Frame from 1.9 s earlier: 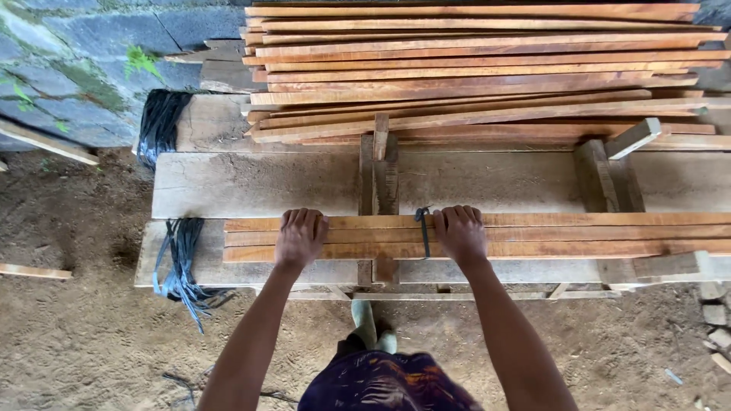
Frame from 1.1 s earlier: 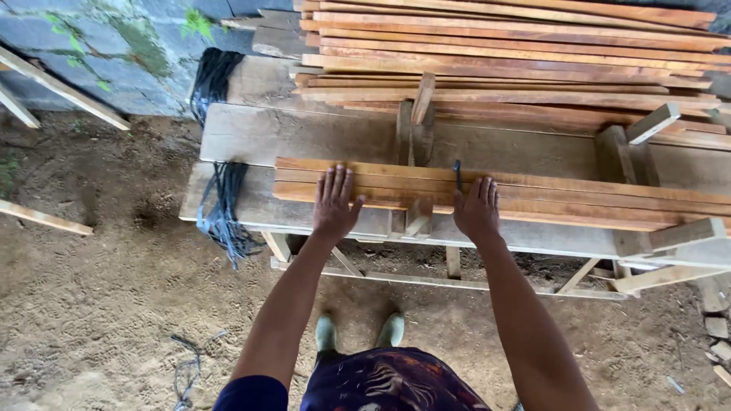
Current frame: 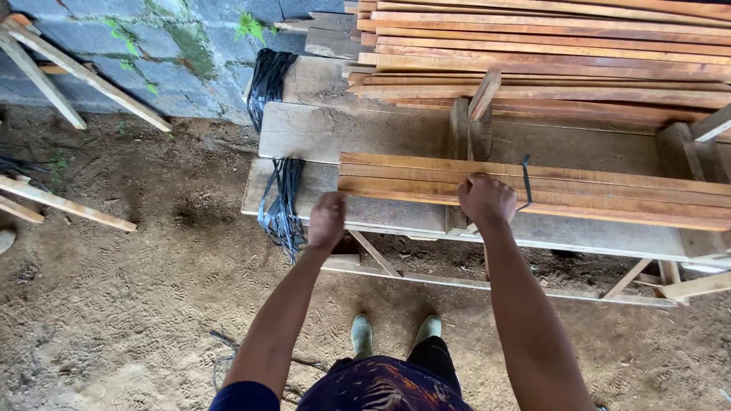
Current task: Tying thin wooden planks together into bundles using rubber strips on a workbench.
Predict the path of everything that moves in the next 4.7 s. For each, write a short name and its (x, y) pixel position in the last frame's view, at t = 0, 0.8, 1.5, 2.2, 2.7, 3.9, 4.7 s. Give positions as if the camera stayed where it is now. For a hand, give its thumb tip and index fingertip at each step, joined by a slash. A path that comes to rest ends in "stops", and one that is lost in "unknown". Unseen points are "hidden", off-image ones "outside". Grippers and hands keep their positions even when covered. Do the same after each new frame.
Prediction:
bundle of thin wooden planks: (588, 194) (580, 195) (585, 199) (625, 195) stops
black rubber strip: hidden (280, 179) (347, 202) (577, 223) (634, 183) (651, 148) (672, 153)
left hand: (345, 199)/(346, 196) (283, 175)/(282, 176) (347, 192)/(349, 195) (555, 211)/(548, 210) (565, 160)/(559, 161) (611, 143)/(611, 145) (620, 142)/(622, 144)
right hand: (464, 189)/(469, 187) (460, 185)/(468, 187) (452, 195)/(458, 188) (628, 246)/(623, 246) outside/(727, 215) (724, 165)/(713, 162) outside

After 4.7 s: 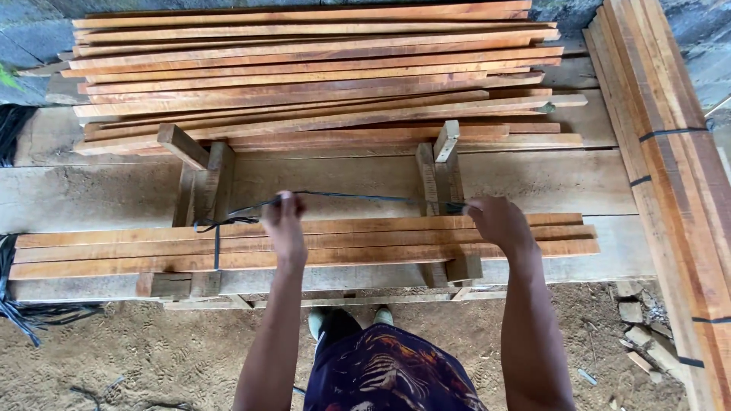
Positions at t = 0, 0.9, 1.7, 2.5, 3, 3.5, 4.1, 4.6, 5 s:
black rubber strip: (348, 195) (387, 219) (387, 207) (400, 212) (409, 241) (424, 251) (435, 250) (409, 228) (408, 226)
left hand: (285, 192)/(288, 194) (358, 226)/(354, 227) (385, 261)/(385, 263) (410, 266)/(409, 257) (416, 296)/(426, 295) (420, 310)/(430, 303) (416, 297)/(424, 281) (403, 213)/(406, 207) (399, 201)/(402, 193)
right hand: (469, 212)/(469, 219) (479, 214)/(478, 202) (403, 206)/(400, 203) (397, 209)/(401, 214) (402, 210)/(402, 206) (428, 275)/(420, 261) (450, 269)/(432, 268) (416, 195)/(409, 196) (412, 194)/(409, 192)

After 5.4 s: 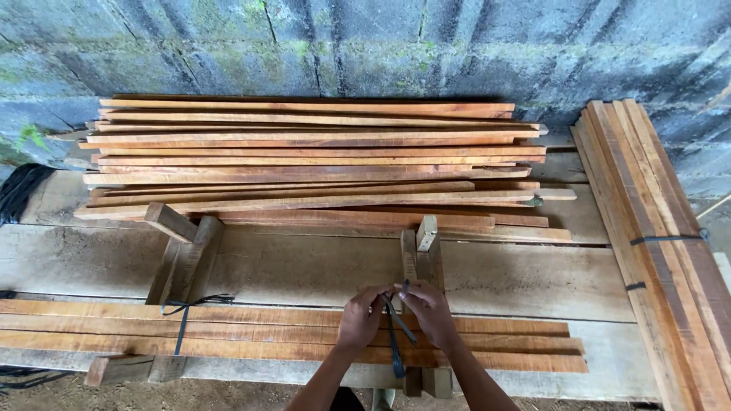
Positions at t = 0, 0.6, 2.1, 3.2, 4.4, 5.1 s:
left hand: (381, 304)/(390, 288) (387, 298)/(383, 293) (386, 305)/(386, 299) (377, 296)/(384, 294) (376, 300)/(380, 293) (358, 296)/(366, 294)
right hand: (403, 297)/(396, 286) (400, 296)/(394, 288) (406, 305)/(397, 301) (400, 303)/(397, 293) (395, 290)/(394, 281) (393, 277)/(395, 276)

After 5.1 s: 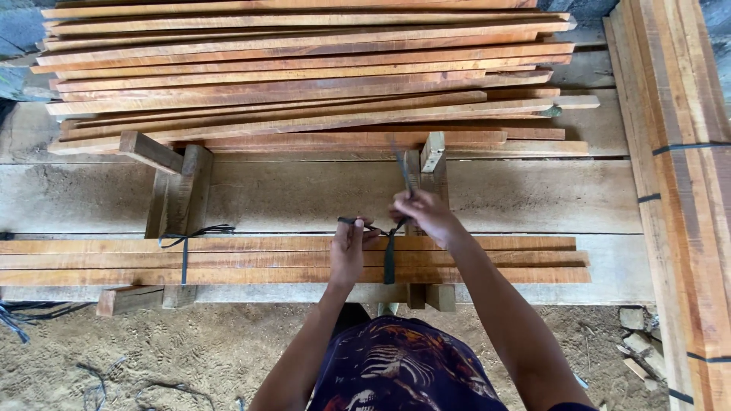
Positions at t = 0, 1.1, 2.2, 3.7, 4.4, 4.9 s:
left hand: (357, 222)/(365, 220) (383, 207)/(391, 231) (374, 240)/(382, 266) (373, 232)/(378, 253) (374, 243)/(382, 262) (376, 238)/(380, 260)
right hand: (394, 202)/(396, 201) (403, 177)/(404, 189) (378, 209)/(379, 214) (369, 200)/(373, 202) (370, 190)/(370, 205) (371, 203)/(373, 210)

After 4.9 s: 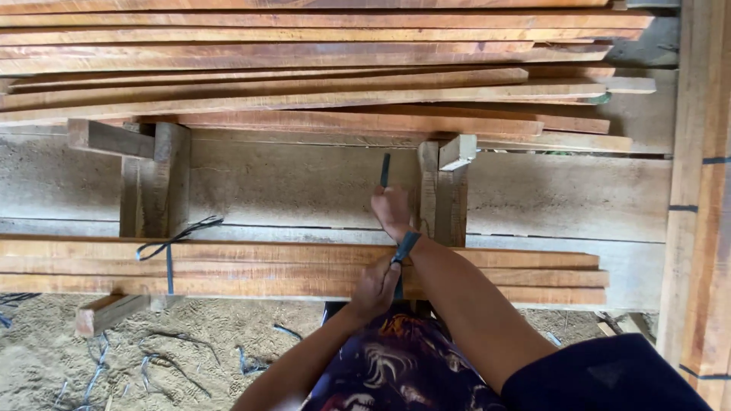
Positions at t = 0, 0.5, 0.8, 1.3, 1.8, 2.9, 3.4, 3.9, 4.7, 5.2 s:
black rubber strip: (400, 257) (408, 261) (411, 271) (410, 263) (408, 262) (418, 284) (410, 267) stops
left hand: (392, 258)/(395, 281) (405, 245)/(401, 267) (392, 221)/(393, 240) (394, 232)/(397, 241) (402, 243)/(400, 251) (425, 260)/(416, 254) (416, 256)/(408, 247) (408, 263)/(410, 256) (403, 266)/(401, 255) (403, 256)/(402, 252)
right hand: (381, 197)/(383, 204) (450, 190)/(434, 198) (430, 262)/(438, 294) (419, 274)/(415, 265) (416, 276)/(421, 291) (399, 234)/(390, 250) (417, 260)/(413, 245) (420, 249)/(411, 243) (415, 252)/(406, 245) (413, 257)/(410, 255)

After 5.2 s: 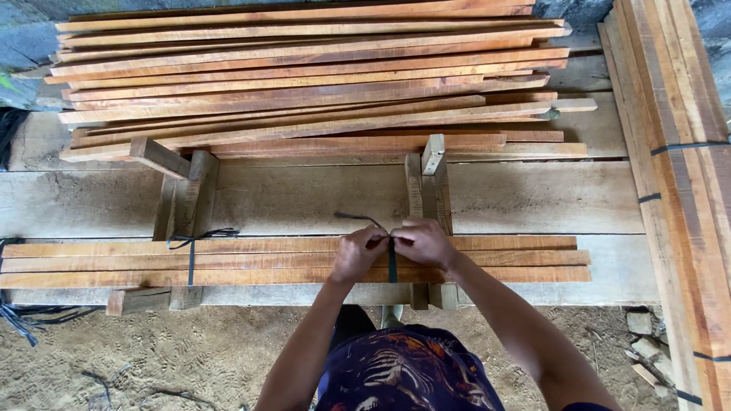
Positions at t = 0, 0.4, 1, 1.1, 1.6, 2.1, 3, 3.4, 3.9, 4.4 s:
left hand: (386, 240)/(385, 235) (387, 241)/(388, 238) (393, 241)/(390, 240) (393, 242)/(388, 242) (389, 246)/(389, 251) (394, 243)/(389, 258) (394, 249)/(387, 262) (379, 250)/(388, 254) (291, 243)/(286, 228) (249, 252)/(240, 227)
right hand: (395, 238)/(392, 238) (394, 238)/(404, 245) (397, 234)/(398, 239) (399, 237)/(398, 236) (403, 226)/(400, 225) (398, 208)/(409, 223) (392, 217)/(398, 218) (403, 209)/(407, 214) (404, 207)/(411, 212) (382, 291)/(394, 240)

